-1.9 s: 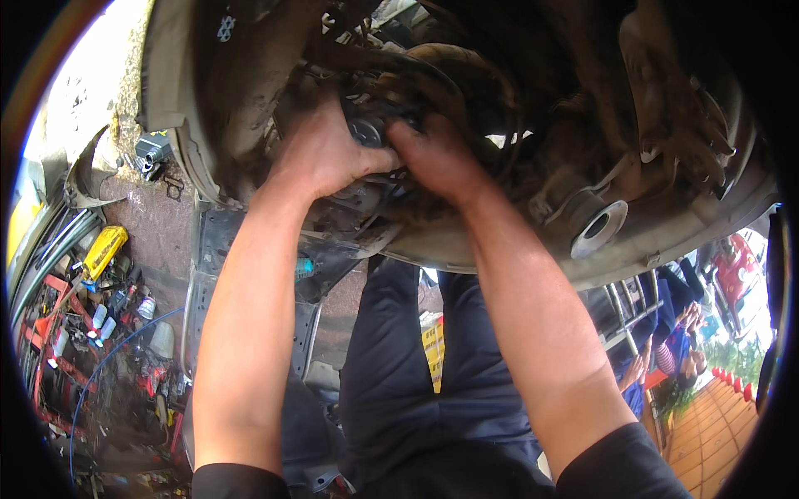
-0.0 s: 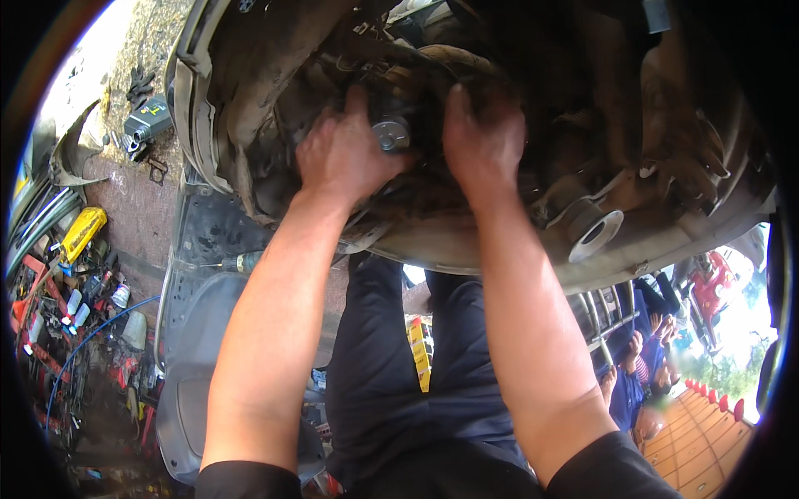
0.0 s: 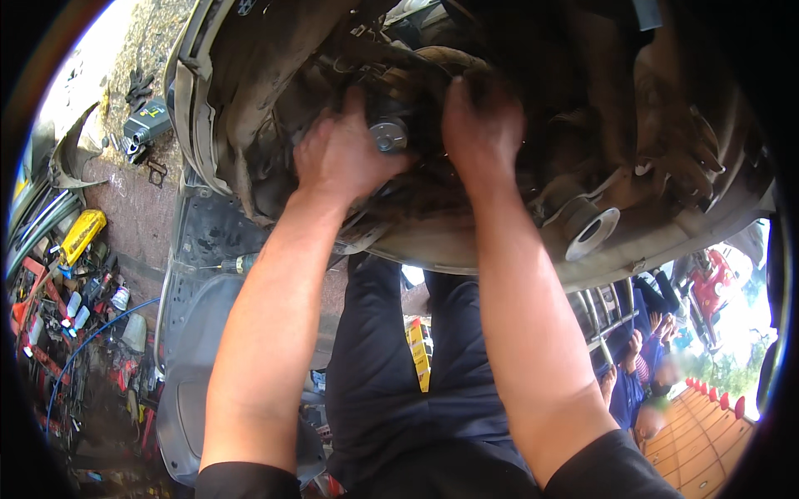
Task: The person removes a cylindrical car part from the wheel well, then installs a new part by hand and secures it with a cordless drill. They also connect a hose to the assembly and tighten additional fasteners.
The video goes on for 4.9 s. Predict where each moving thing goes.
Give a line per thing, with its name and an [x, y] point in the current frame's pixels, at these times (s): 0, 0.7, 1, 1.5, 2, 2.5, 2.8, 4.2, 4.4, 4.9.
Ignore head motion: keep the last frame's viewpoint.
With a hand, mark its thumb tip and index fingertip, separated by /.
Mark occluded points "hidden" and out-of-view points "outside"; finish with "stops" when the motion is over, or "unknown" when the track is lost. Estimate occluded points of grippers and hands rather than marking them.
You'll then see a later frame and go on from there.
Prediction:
carburetor with round metal cap: [387, 136] [388, 131] [392, 128] [388, 117] [385, 117] [403, 123] [412, 123] [427, 128] [424, 131] [399, 138]
left hand: [400, 154]/[353, 92] [405, 138]/[351, 81] [405, 134]/[363, 85] [401, 127]/[360, 86] [406, 131]/[365, 89] [415, 130]/[371, 88] [419, 128]/[372, 92] [426, 130]/[373, 85] [432, 137]/[381, 85] [390, 169]/[348, 140]
right hand: [451, 81]/[455, 89] [415, 55]/[426, 66] [412, 57]/[427, 67] [423, 58]/[437, 66] [419, 49]/[435, 57] [411, 49]/[422, 46] [404, 34]/[418, 38] [409, 34]/[408, 29] [411, 38]/[410, 31] [410, 36]/[412, 24]

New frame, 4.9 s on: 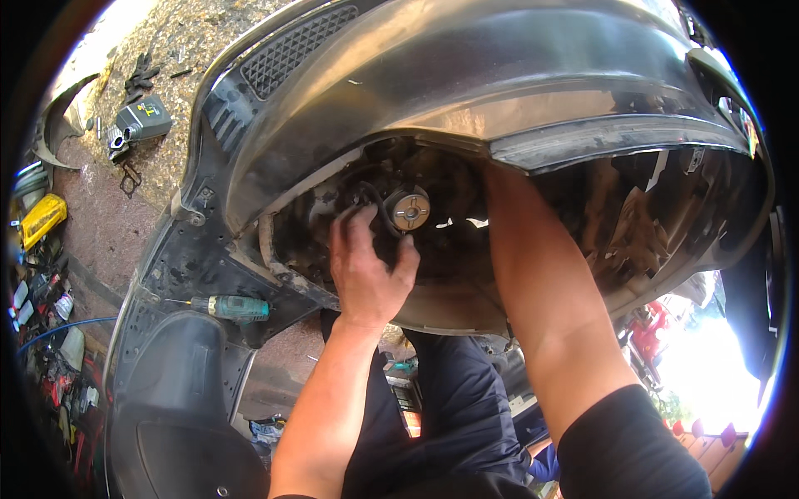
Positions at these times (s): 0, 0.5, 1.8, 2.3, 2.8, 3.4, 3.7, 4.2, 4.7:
carburetor with round metal cap: [407, 208] [407, 206] [383, 189] [380, 195] [386, 192] [380, 195] [377, 195] [382, 186] [379, 188]
left hand: [402, 237]/[372, 204] [373, 259]/[358, 249] [393, 211]/[396, 174] [395, 218]/[394, 184] [397, 219]/[401, 181] [396, 217]/[399, 184] [400, 213]/[398, 179] [395, 214]/[399, 181] [394, 213]/[394, 178]
right hand: [432, 115]/[430, 101] [435, 121]/[440, 121] [363, 193]/[376, 176] [375, 196]/[388, 194] [372, 187]/[385, 183] [361, 193]/[377, 187] [370, 203]/[373, 194] [374, 195]/[381, 184] [369, 198]/[377, 183]

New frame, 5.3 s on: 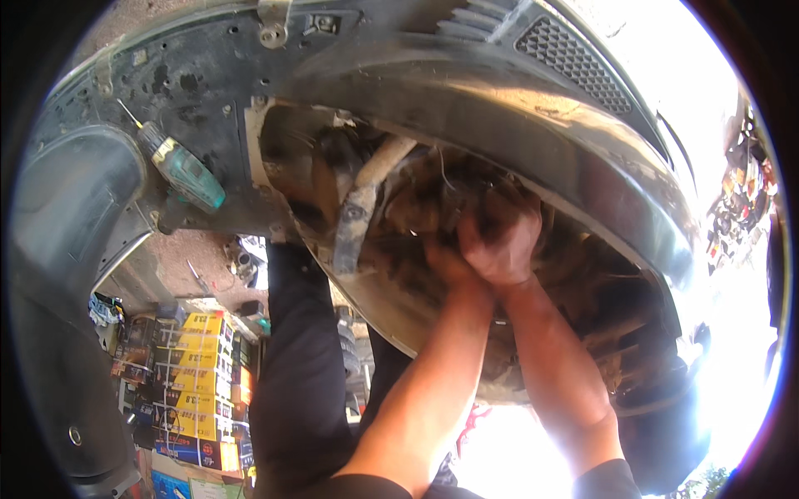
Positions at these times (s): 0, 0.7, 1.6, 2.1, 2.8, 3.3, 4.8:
carburetor with round metal cap: [464, 202] [456, 201] [496, 246] [485, 236] [485, 237] [487, 240] [495, 240]
curved rubber intake hose: hidden hidden [501, 219] [499, 223] [498, 227] [497, 237] [529, 228]
left hand: [427, 218]/[452, 190] [427, 219]/[450, 195] [478, 250]/[462, 198] [470, 237]/[481, 170] [472, 238]/[483, 176] [482, 247]/[491, 181] [405, 212]/[417, 167]
right hand: [468, 205]/[480, 216] [463, 196]/[474, 201] [519, 199]/[524, 188] [519, 190]/[522, 182] [512, 196]/[512, 189] [517, 189]/[517, 186] [372, 344]/[388, 323]

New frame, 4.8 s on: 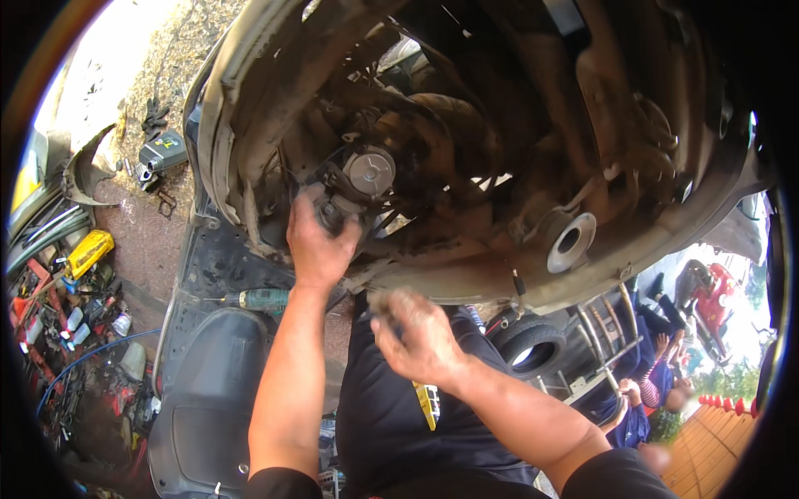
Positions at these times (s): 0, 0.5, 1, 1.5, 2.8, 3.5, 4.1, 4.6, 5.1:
teal cordless drill: [262, 299] [262, 299] [262, 299] [258, 298] [480, 218] [488, 214] [479, 224] [479, 214] [468, 215]
carburetor with round metal cap: [370, 172] [370, 172] [370, 172] [370, 172] [381, 161] [381, 153] [376, 158] [372, 167] [377, 170]
left hand: [347, 214]/[317, 190] [310, 215]/[298, 188] [254, 294]/[253, 291] [250, 290]/[252, 298] [394, 163]/[361, 128] [398, 160]/[362, 130] [391, 161]/[361, 130] [390, 169]/[360, 132] [395, 171]/[368, 137]
right hand: [380, 319]/[380, 295] [462, 348]/[462, 345] [451, 367]/[447, 367] [486, 335]/[482, 332] [447, 268]/[459, 235] [451, 259]/[460, 236] [444, 266]/[449, 245] [439, 261]/[444, 238] [430, 262]/[438, 238]

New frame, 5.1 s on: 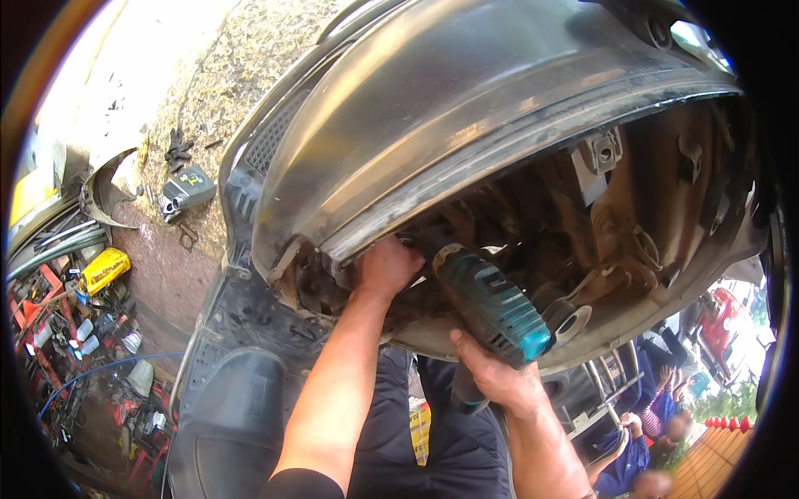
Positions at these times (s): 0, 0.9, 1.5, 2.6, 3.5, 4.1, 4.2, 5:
teal cordless drill: [487, 299] [490, 368] [611, 346] [686, 232] stops
carburetor with round metal cap: [404, 240] [383, 250] [378, 247] [402, 236] [434, 263] [432, 255] [432, 253] [421, 247]
left hand: [420, 241]/[397, 209] [409, 268]/[383, 211] [396, 275]/[360, 247] [377, 229]/[417, 212] [398, 250]/[424, 233] [397, 240]/[420, 230] [393, 240]/[416, 227] [386, 232]/[419, 219]
right hand: [452, 336]/[460, 314] [464, 399]/[467, 388] [589, 411]/[583, 358] [479, 279]/[482, 272] [459, 165]/[468, 155] [464, 178]/[473, 165] [462, 178]/[472, 165] [445, 185]/[457, 168]

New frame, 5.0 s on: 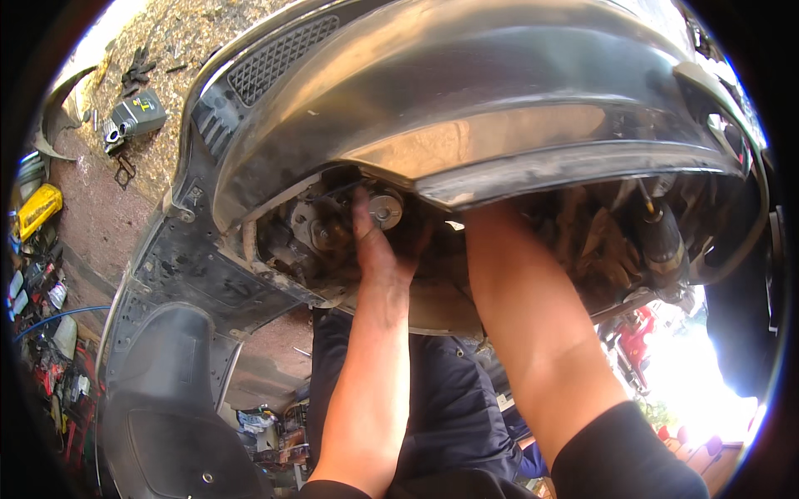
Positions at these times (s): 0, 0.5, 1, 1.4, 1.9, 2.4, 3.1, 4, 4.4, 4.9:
teal cordless drill: [662, 243] [647, 234] [651, 226] [651, 225] [659, 229] [651, 228] [664, 263] [486, 290] [468, 283] [454, 290]
carburetor with round metal cap: [383, 210] [373, 202] [375, 201] [378, 202] [377, 200] [380, 209] [380, 209] [376, 198] stops
left hand: [357, 188]/[390, 181] [338, 205]/[374, 204] [349, 175]/[370, 167] [354, 181]/[373, 169] [352, 182]/[375, 169] [329, 233]/[327, 224] [329, 200]/[325, 198] [378, 200]/[354, 159] [377, 195]/[362, 153] [385, 196]/[360, 152]
right hand: [421, 153]/[435, 139] [613, 287]/[625, 286] [611, 270]/[626, 266] [616, 276]/[634, 273] [621, 279]/[636, 269] [619, 280]/[634, 268] [619, 308]/[646, 280] [437, 326]/[446, 296] [422, 319]/[434, 289] [411, 311]/[415, 297]

